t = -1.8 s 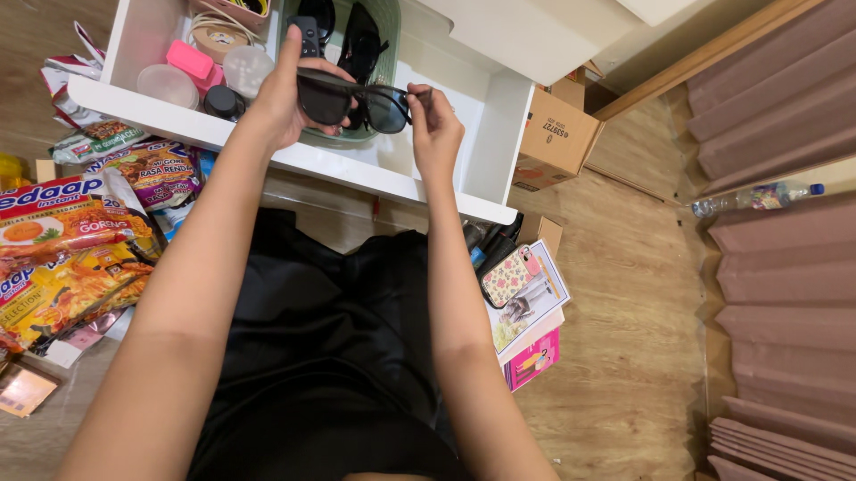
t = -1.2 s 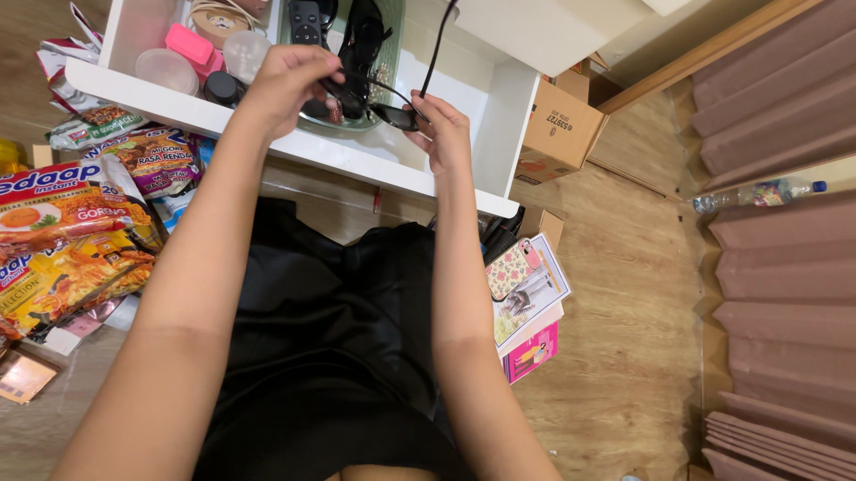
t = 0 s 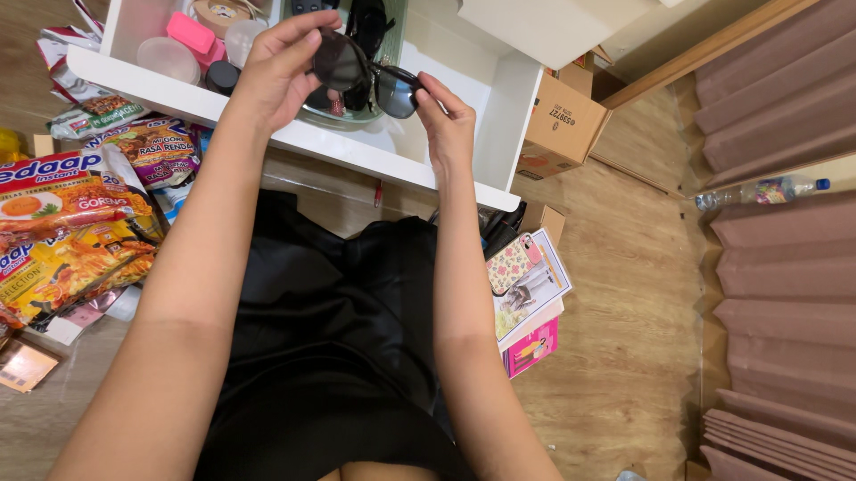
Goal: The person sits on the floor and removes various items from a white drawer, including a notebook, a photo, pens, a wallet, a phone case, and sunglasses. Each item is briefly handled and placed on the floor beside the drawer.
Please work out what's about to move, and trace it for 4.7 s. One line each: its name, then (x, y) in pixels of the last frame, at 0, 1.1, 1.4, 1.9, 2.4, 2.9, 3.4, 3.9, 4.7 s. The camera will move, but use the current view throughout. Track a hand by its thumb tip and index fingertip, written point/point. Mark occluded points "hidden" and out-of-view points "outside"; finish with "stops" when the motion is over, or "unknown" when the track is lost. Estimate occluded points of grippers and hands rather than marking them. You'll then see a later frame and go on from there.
black round-lens sunglasses: (369, 76) (356, 62) (350, 64) (370, 97) (402, 81) (522, 165) (504, 238) (486, 232) (486, 232)
left hand: (314, 37)/(329, 19) (346, 62)/(346, 54) (340, 64)/(349, 43) (351, 88)/(366, 80) (339, 54)/(347, 45) (458, 167)/(462, 158) (466, 254)/(471, 243) (460, 255)/(467, 242) (350, 63)/(361, 53)
right hand: (423, 94)/(425, 76) (373, 119)/(379, 117) (373, 115)/(376, 100) (412, 88)/(425, 56) (441, 93)/(443, 77) (561, 178)/(574, 161) (529, 243)/(537, 233) (521, 238)/(532, 224) (413, 104)/(408, 83)

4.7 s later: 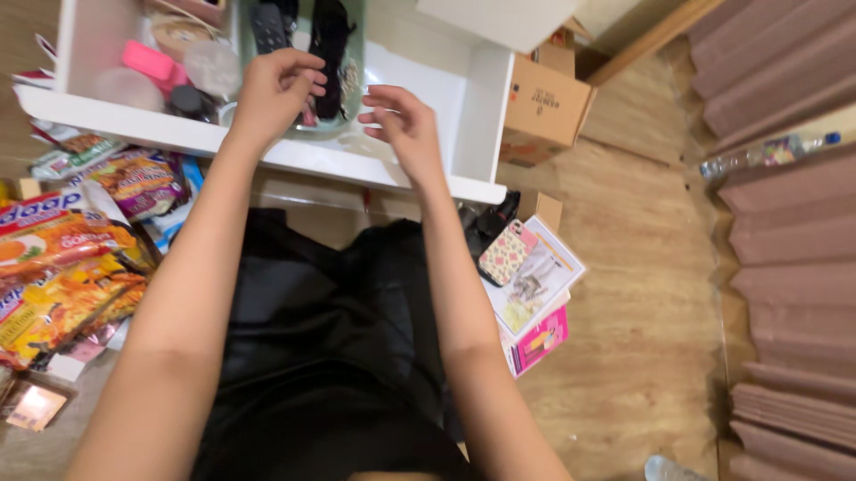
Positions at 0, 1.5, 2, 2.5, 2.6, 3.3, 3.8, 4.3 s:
black narrow rectangular sunglasses: (329, 53) (303, 52) (321, 38) (331, 75) (329, 76) (329, 83) (323, 87) (331, 101)
left hand: (311, 76)/(321, 65) (274, 47)/(281, 39) (313, 77)/(316, 67) (296, 90)/(303, 88) (291, 77)/(297, 71) (280, 64)/(288, 52) (295, 79)/(282, 72) (277, 62)/(265, 43)
right hand: (379, 109)/(372, 89) (320, 71)/(329, 58) (334, 67)/(351, 59) (397, 66)/(385, 51) (393, 70)/(383, 58) (389, 86)/(389, 67) (380, 84)/(380, 69) (391, 82)/(393, 73)

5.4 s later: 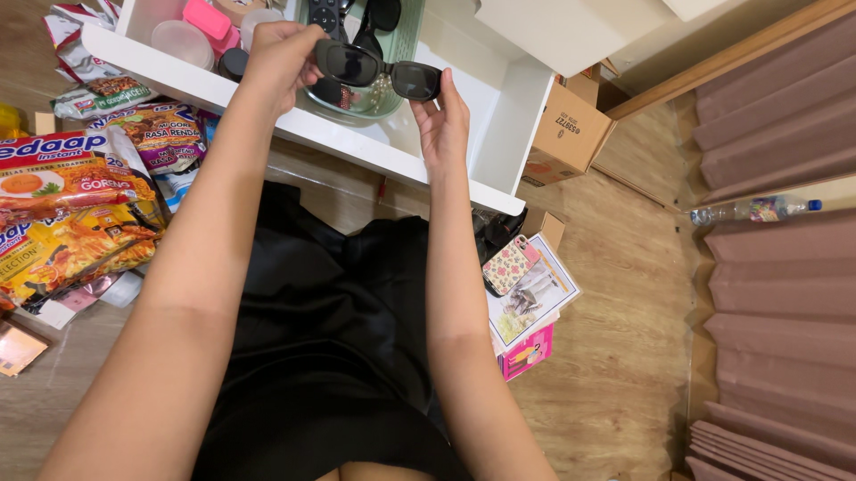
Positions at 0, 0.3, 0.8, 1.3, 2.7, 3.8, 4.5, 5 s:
black narrow rectangular sunglasses: (384, 71) (376, 84) (373, 78) (380, 82) (395, 64) (517, 249) (491, 241) (491, 241)
left hand: (320, 32)/(325, 44) (332, 35)/(322, 6) (338, 43)/(340, 20) (345, 45)/(346, 37) (340, 38)/(346, 42) (486, 262)/(488, 256) (457, 252)/(467, 242) (481, 190)/(495, 183)
right hand: (451, 74)/(431, 72) (445, 82)/(435, 69) (422, 87)/(429, 65) (447, 83)/(438, 63) (455, 79)/(444, 75) (545, 251)/(555, 238) (536, 256)/(554, 240) (529, 193)/(538, 170)

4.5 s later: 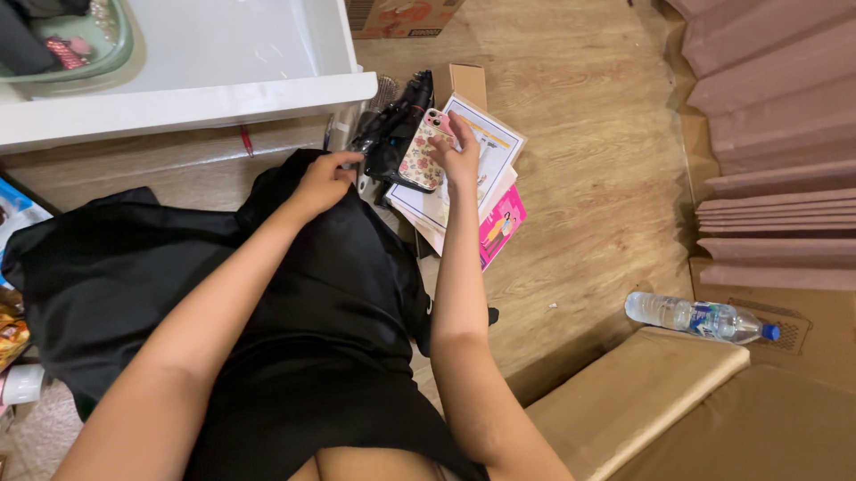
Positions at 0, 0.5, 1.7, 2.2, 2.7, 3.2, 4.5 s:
left hand: (349, 178)/(356, 161) (264, 105)/(282, 86) outside outside outside outside outside
right hand: (438, 140)/(451, 111) (333, 78)/(332, 39) (72, 5)/outside outside outside (70, 16)/outside outside

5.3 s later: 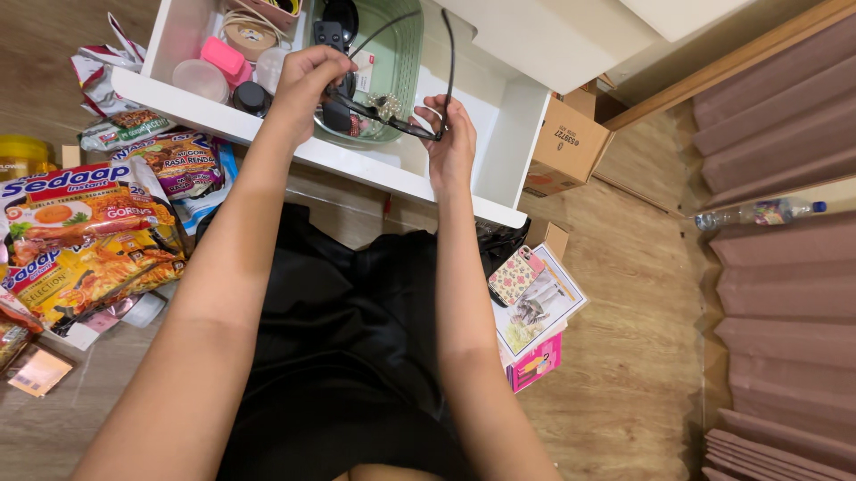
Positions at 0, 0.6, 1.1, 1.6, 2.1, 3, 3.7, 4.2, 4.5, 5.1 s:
black large square sunglasses: (384, 118) (396, 94) (392, 93) (382, 97) (384, 98) (393, 95) (398, 84) (410, 93) (418, 72) (414, 58)
left hand: (346, 63)/(352, 69) (349, 68)/(355, 59) (344, 65)/(347, 54) (337, 55)/(342, 47) (340, 53)/(345, 38) (327, 36)/(347, 60) (341, 62)/(345, 41) (358, 78)/(361, 57) (356, 71)/(359, 57) (353, 66)/(355, 40)
right hand: (453, 105)/(439, 99) (465, 108)/(459, 92) (461, 106)/(456, 88) (432, 107)/(430, 96) (438, 111)/(436, 94) (440, 105)/(438, 93) (436, 109)/(446, 86) (445, 108)/(456, 81) (452, 105)/(453, 87) (455, 104)/(451, 82)

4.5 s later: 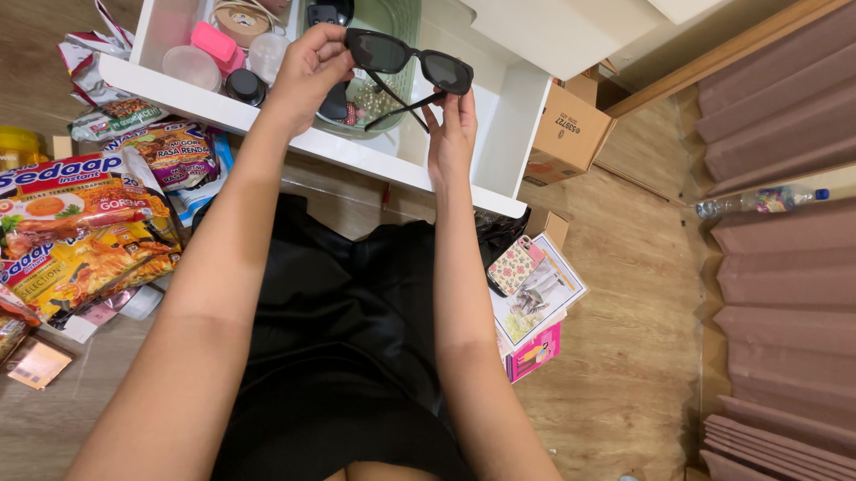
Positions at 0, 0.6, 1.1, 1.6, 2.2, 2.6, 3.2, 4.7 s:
black large square sunglasses: (415, 57) (411, 43) (402, 42) (409, 40) (423, 64) (416, 78) (388, 73) (564, 255)
left hand: (351, 57)/(354, 42) (347, 51)/(350, 24) (337, 41)/(341, 18) (338, 42)/(345, 21) (353, 64)/(357, 51) (345, 64)/(353, 40) (337, 39)/(343, 27) (523, 244)/(525, 238)
right hand: (451, 92)/(451, 73) (454, 91)/(450, 67) (457, 91)/(439, 76) (447, 93)/(451, 73) (459, 93)/(451, 86) (448, 100)/(450, 87) (460, 89)/(444, 75) (609, 264)/(603, 252)

